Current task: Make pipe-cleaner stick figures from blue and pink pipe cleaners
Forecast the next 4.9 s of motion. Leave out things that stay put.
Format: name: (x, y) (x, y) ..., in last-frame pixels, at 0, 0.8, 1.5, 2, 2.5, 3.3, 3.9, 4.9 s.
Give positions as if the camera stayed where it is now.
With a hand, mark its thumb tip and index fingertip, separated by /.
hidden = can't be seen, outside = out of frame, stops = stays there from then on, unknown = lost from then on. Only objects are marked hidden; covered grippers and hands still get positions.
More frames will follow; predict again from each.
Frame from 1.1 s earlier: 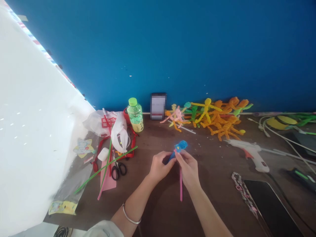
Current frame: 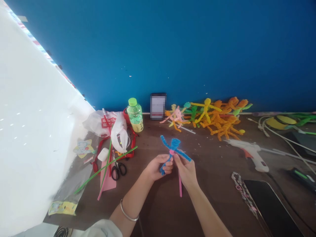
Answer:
blue pipe-cleaner stick figure: (173, 149) (178, 149) (175, 147) (176, 154) (180, 149) (175, 151) stops
left hand: (169, 158)/(171, 161) (173, 160)/(171, 152) (168, 154)/(169, 159) (171, 162)/(167, 169) (174, 161)/(173, 152) (171, 158)/(171, 162) (173, 158)/(172, 156) (169, 155)/(168, 162)

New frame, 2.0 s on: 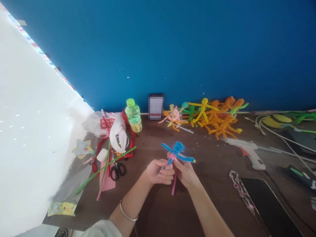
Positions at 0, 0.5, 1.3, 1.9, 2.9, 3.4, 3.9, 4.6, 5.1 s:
blue pipe-cleaner stick figure: (174, 153) (178, 148) (172, 150) (176, 148) (174, 149) (172, 154) (176, 150) (170, 147) (168, 148)
pink pipe cleaner: (175, 175) (178, 173) (177, 178) (177, 173) (177, 179) (178, 175) (178, 177) (169, 151) (167, 151)
left hand: (169, 161)/(165, 168) (172, 160)/(171, 152) (169, 157)/(169, 162) (171, 158)/(170, 155) (167, 154)/(166, 161) (167, 161)/(164, 166) (172, 159)/(170, 153) (166, 152)/(167, 159) (166, 155)/(166, 159)
right hand: (173, 157)/(168, 156) (176, 152)/(172, 150) (174, 154)/(170, 153) (174, 153)/(170, 151) (172, 155)/(169, 153) (171, 158)/(167, 155) (173, 154)/(171, 153) (170, 155)/(167, 152) (170, 155)/(167, 151)

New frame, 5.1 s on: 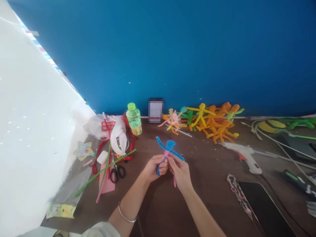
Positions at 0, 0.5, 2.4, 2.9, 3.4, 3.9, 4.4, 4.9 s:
blue pipe-cleaner stick figure: (167, 151) (171, 153) (175, 153) (168, 149) (168, 151) (169, 154) (174, 152) (174, 156)
pink pipe cleaner: (166, 154) (170, 155) (173, 155) (167, 152) (166, 154) (168, 157) (171, 154) (172, 159)
left hand: (165, 157)/(165, 161) (166, 156)/(169, 165) (169, 160)/(168, 153) (166, 155)/(167, 158) (163, 160)/(165, 159) (165, 158)/(165, 163) (167, 156)/(168, 163) (168, 161)/(169, 170)
right hand: (169, 157)/(166, 154) (172, 157)/(169, 161) (173, 157)/(171, 155) (169, 158)/(166, 153) (170, 157)/(166, 153) (170, 158)/(166, 158) (173, 156)/(171, 155) (172, 159)/(167, 160)

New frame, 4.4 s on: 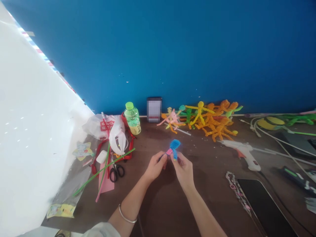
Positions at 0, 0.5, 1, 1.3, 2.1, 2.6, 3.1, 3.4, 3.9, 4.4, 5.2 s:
pink pipe cleaner: (169, 152) (171, 157) (170, 155) (166, 154) (167, 157) (167, 152) (166, 158) (169, 154) stops
left hand: (166, 155)/(167, 162) (167, 159)/(168, 168) (169, 159)/(171, 164) (166, 155)/(166, 164) (165, 157)/(169, 169) (166, 155)/(169, 160) (165, 160)/(159, 169) (166, 155)/(167, 163) (165, 157)/(169, 153) unknown

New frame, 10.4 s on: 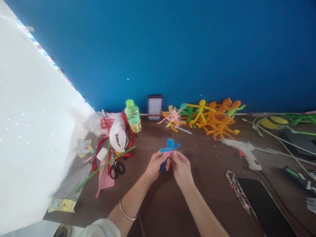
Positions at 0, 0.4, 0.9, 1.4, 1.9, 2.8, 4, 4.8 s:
left hand: (168, 153)/(171, 158) (167, 154)/(170, 160) (167, 152)/(169, 156) (168, 154)/(169, 159) (167, 154)/(166, 159) (167, 154)/(166, 159) (167, 153)/(166, 153) (163, 154)/(167, 155)
right hand: (173, 152)/(170, 154) (172, 153)/(171, 157) (171, 153)/(171, 154) (171, 154)/(170, 154) (171, 155)/(170, 156) (171, 155)/(169, 153) (178, 151)/(174, 150) (181, 153)/(178, 149)

